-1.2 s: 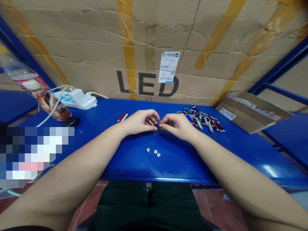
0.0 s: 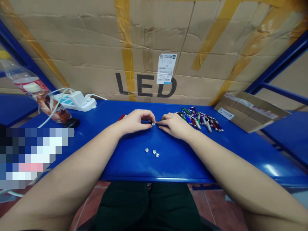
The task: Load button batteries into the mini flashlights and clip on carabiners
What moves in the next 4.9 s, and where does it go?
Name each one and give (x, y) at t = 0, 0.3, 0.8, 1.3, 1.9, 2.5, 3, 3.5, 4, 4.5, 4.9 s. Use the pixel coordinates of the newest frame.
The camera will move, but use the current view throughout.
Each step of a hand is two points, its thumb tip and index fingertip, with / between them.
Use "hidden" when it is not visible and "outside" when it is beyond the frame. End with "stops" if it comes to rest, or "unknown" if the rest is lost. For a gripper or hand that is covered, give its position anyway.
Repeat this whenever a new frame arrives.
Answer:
purple mini flashlight: (151, 122) (150, 122) (150, 123) (143, 116) (146, 118) (148, 118) (140, 110) (132, 104) (152, 119) stops
silver flashlight end cap: (157, 155) (157, 155) (157, 155) (157, 155) (157, 155) (157, 155) (157, 155) (158, 141) (158, 119) (159, 120) (160, 118)
left hand: (153, 127)/(154, 123) (153, 128)/(154, 123) (153, 129)/(154, 122) (148, 118)/(147, 115) (150, 123)/(150, 116) (153, 124)/(152, 117) (143, 108)/(138, 104) (134, 100)/(128, 95) (158, 123)/(159, 118) (160, 121)/(158, 120) (160, 121)/(159, 116)
right hand: (159, 126)/(157, 125) (159, 125)/(159, 126) (156, 128)/(156, 129) (157, 124)/(152, 119) (159, 120)/(157, 120) (154, 122)/(152, 121) (158, 161)/(157, 150) (161, 142)/(159, 143) (160, 121)/(160, 121) (157, 121)/(160, 123) (157, 120)/(159, 124)

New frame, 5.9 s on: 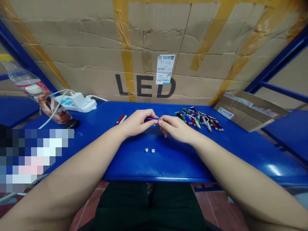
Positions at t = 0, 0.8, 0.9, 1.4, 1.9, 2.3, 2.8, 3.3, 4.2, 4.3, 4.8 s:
purple mini flashlight: (152, 119) (150, 117) (151, 118) (151, 120) (149, 119) (145, 115) (155, 121) (185, 114) (148, 115) (150, 116) (129, 102)
silver flashlight end cap: (159, 121) (159, 117) (159, 118) (159, 120) (158, 120) (153, 116) (161, 121) (188, 106) (151, 111) (152, 112) (129, 93)
purple carabiner: (186, 129) (186, 129) (186, 129) (186, 129) (186, 129) (186, 129) (186, 129) (186, 129) (183, 136) (179, 136) (176, 117)
left hand: (158, 121)/(157, 121) (158, 119)/(156, 119) (159, 120)/(156, 120) (159, 121)/(156, 122) (156, 123)/(156, 118) (152, 120)/(151, 115) (159, 121)/(154, 121) (134, 112)/(133, 111) (151, 120)/(155, 108) (151, 121)/(156, 110) (133, 97)/(130, 88)
right hand: (157, 122)/(161, 127) (159, 120)/(163, 126) (159, 119)/(164, 127) (157, 118)/(164, 127) (155, 123)/(161, 133) (153, 153)/(156, 150) (159, 124)/(158, 122) (185, 107)/(186, 105) (179, 135)/(186, 135) (178, 138)/(180, 136) (174, 117)/(173, 115)

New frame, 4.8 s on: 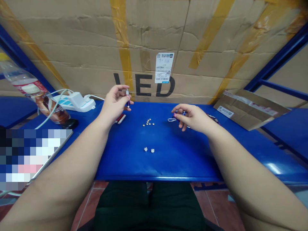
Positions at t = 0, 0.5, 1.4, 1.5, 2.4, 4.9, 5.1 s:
purple mini flashlight: (128, 101) (125, 100) (144, 113) (146, 115) (148, 119) (169, 108) (169, 108)
silver flashlight end cap: (127, 92) (124, 91) (145, 107) (148, 110) (154, 118) hidden hidden
purple carabiner: (175, 116) (167, 128) (164, 123) (165, 117) (159, 116) hidden hidden
left hand: (131, 96)/(129, 87) (128, 96)/(125, 87) (148, 112)/(149, 105) (151, 114)/(151, 108) (157, 122)/(156, 119) unknown
right hand: (173, 116)/(172, 114) (168, 128)/(167, 130) (166, 123)/(164, 124) (166, 119)/(164, 119) (160, 120)/(159, 119) (171, 115)/(170, 114) (172, 117)/(169, 117)

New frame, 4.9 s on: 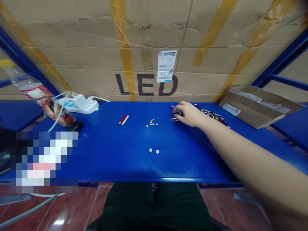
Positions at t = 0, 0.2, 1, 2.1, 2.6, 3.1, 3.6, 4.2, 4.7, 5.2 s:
silver mini flashlight: (126, 120) (126, 120) (126, 120) (149, 122) (153, 126) (152, 126) (150, 124) (150, 123) (151, 125) (146, 121)
right hand: (175, 114)/(174, 114) (176, 117)/(173, 117) (173, 124)/(171, 122) (162, 126)/(159, 129) (160, 125)/(162, 126) (160, 128)/(160, 132) (160, 126)/(159, 125) (159, 124)/(159, 124) (157, 129)/(157, 130) (159, 125)/(153, 119)

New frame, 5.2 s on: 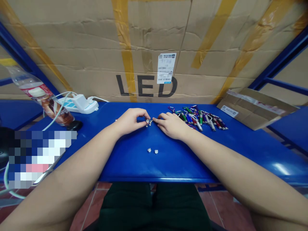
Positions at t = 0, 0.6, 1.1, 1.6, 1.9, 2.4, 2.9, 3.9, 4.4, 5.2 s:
silver mini flashlight: (145, 120) (147, 122) (149, 124) (150, 125) (150, 122) (149, 120) (149, 120) (149, 123) stops
silver flashlight end cap: (156, 151) (156, 151) (156, 151) (156, 151) (156, 151) (156, 142) (159, 119) (156, 124) (157, 122) hidden
left hand: (148, 122)/(149, 121) (149, 125)/(150, 123) (154, 129)/(153, 127) (154, 128)/(153, 127) (154, 127)/(155, 123) (153, 125)/(155, 120) (154, 123)/(158, 120) (157, 126)/(155, 126) stops
right hand: (158, 125)/(152, 120) (160, 128)/(159, 129) (156, 127)/(157, 128) (158, 128)/(155, 128) (158, 130)/(159, 130) (156, 146)/(157, 145) (159, 122)/(161, 120) (156, 124)/(159, 127) (157, 124)/(158, 125) (157, 120)/(163, 130)

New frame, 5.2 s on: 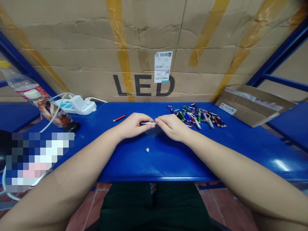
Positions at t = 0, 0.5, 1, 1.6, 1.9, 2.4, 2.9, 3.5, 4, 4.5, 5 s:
silver flashlight end cap: hidden hidden (160, 145) (160, 145) (160, 145) (160, 132) (155, 120) (156, 121) (157, 124) (159, 123) (159, 121)
left hand: (155, 126)/(155, 127) (156, 126)/(155, 128) (155, 127)/(154, 128) (154, 124)/(152, 126) (151, 120)/(151, 122) (152, 123)/(151, 123) (154, 123)/(155, 124) (155, 123)/(156, 125) (156, 125)/(158, 127) (158, 125)/(159, 127) (157, 123)/(157, 125)
right hand: (155, 120)/(161, 129) (154, 121)/(160, 130) (154, 121)/(161, 129) (155, 128)/(160, 132) (160, 151)/(157, 146) (161, 137)/(158, 134) (157, 123)/(156, 123) (157, 123)/(157, 121) (157, 125)/(161, 127) (158, 127)/(163, 124) (157, 125)/(159, 124)

